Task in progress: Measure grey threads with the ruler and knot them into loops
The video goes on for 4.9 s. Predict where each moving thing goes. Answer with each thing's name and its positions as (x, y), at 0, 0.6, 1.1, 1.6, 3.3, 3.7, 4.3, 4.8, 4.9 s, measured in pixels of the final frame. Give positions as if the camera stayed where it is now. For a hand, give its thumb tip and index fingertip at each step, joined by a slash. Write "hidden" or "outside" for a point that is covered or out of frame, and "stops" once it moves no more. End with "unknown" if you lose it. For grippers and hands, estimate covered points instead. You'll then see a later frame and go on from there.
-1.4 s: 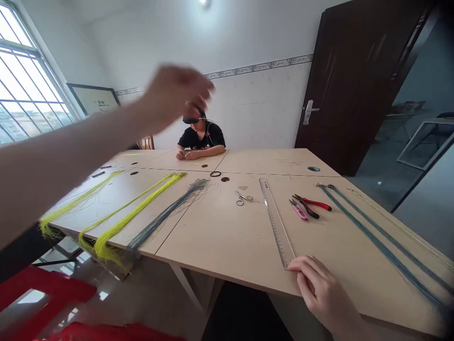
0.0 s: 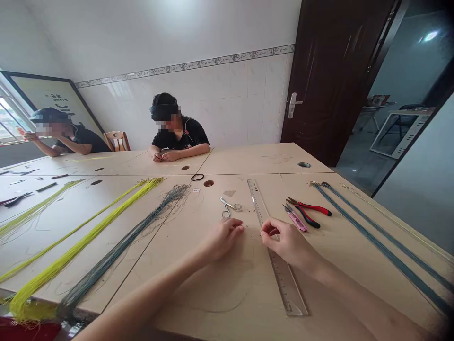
single grey thread: (223, 311) (213, 319) (214, 323) (213, 332) (216, 338) outside (193, 310) (219, 254) (221, 253)
small silver scissors: (229, 207) (216, 190) (234, 200) stops
left hand: (242, 227)/(243, 227) (217, 202)/(217, 191) (211, 207)/(213, 198) (171, 202)/(165, 191) unknown
right hand: (262, 234)/(263, 238) (259, 240)/(261, 246) (259, 244)/(262, 248) (258, 249)/(262, 254) (257, 253)/(261, 259) (256, 254)/(261, 260) (276, 226)/(278, 230) (336, 189)/(344, 192) (329, 190)/(337, 194)

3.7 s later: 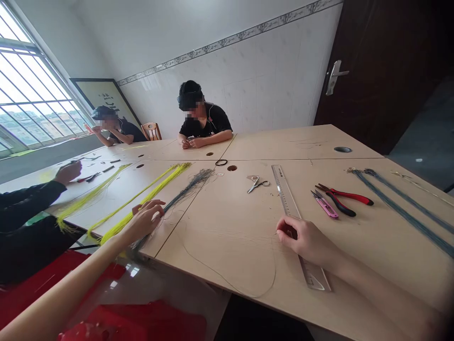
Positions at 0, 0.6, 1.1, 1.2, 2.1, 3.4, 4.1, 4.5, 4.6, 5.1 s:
single grey thread: (240, 293) (221, 266) (242, 228) (244, 228) (245, 228) (232, 229) (229, 229) (229, 228) (230, 227) (265, 214)
left hand: (162, 216)/(166, 215) (161, 222)/(161, 229) (152, 228)/(140, 240) (156, 219)/(150, 223) (152, 228)/(150, 226) (291, 218)/(289, 228) (288, 226)/(288, 234) (288, 223)/(288, 232) (288, 221)/(287, 229) (262, 191)/(262, 195)
right hand: (278, 232)/(283, 238) (301, 207)/(303, 211) (381, 172)/(392, 174) (372, 172)/(383, 176) (317, 192)/(326, 201) (291, 215)/(293, 222) (292, 219)/(294, 226) (294, 219)/(295, 227) (298, 218)/(298, 225) (306, 212)/(293, 212)

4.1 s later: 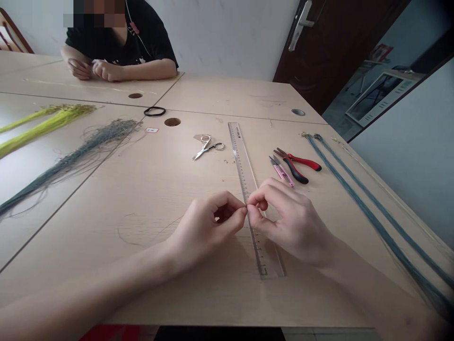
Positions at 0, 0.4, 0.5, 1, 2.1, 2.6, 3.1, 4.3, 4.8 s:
clear plastic ruler: (250, 188) (250, 188) (250, 188) (250, 188) hidden outside (388, 164) (375, 207) (367, 209)
single grey thread: (138, 239) (137, 240) (138, 239) (211, 202) (210, 171) (142, 213) (145, 219) (144, 222) (149, 223)
left hand: (244, 212)/(244, 223) (245, 209)/(244, 222) (246, 208)/(243, 219) (208, 161)/(208, 168) (200, 152)/(198, 164) (216, 171)/(213, 186) (230, 195)/(231, 209) (239, 206)/(245, 220) (242, 213)/(248, 223)
right hand: (252, 203)/(254, 214) (254, 204)/(254, 216) (261, 202)/(260, 214) (266, 188)/(250, 189) unknown

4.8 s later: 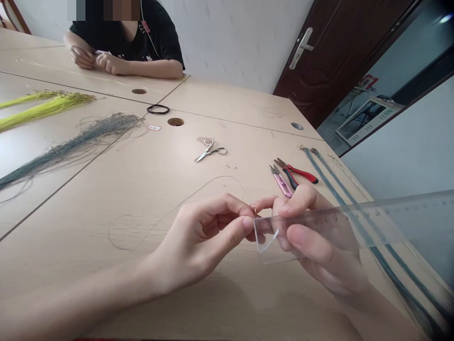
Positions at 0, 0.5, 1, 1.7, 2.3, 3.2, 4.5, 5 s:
clear plastic ruler: (376, 224) (370, 225) (370, 224) (369, 223) (371, 223) (374, 220) (381, 209) (268, 185)
single grey thread: (156, 225) (155, 225) (156, 225) (156, 225) (156, 227) (156, 227) (157, 225) (165, 215)
left hand: (252, 220)/(259, 232) (252, 222)/(260, 234) (253, 225)/(260, 236) (253, 228)/(259, 237) (255, 232)/(260, 244) (255, 232)/(259, 245) (252, 229)/(258, 240) (248, 207)/(250, 220)
right hand: (287, 225)/(291, 222) (284, 229)/(287, 221) (285, 229)/(290, 222) (285, 229)/(288, 223) (290, 232)/(290, 226) (289, 232)/(291, 227) (312, 208)/(300, 232) (256, 204)/(253, 204)

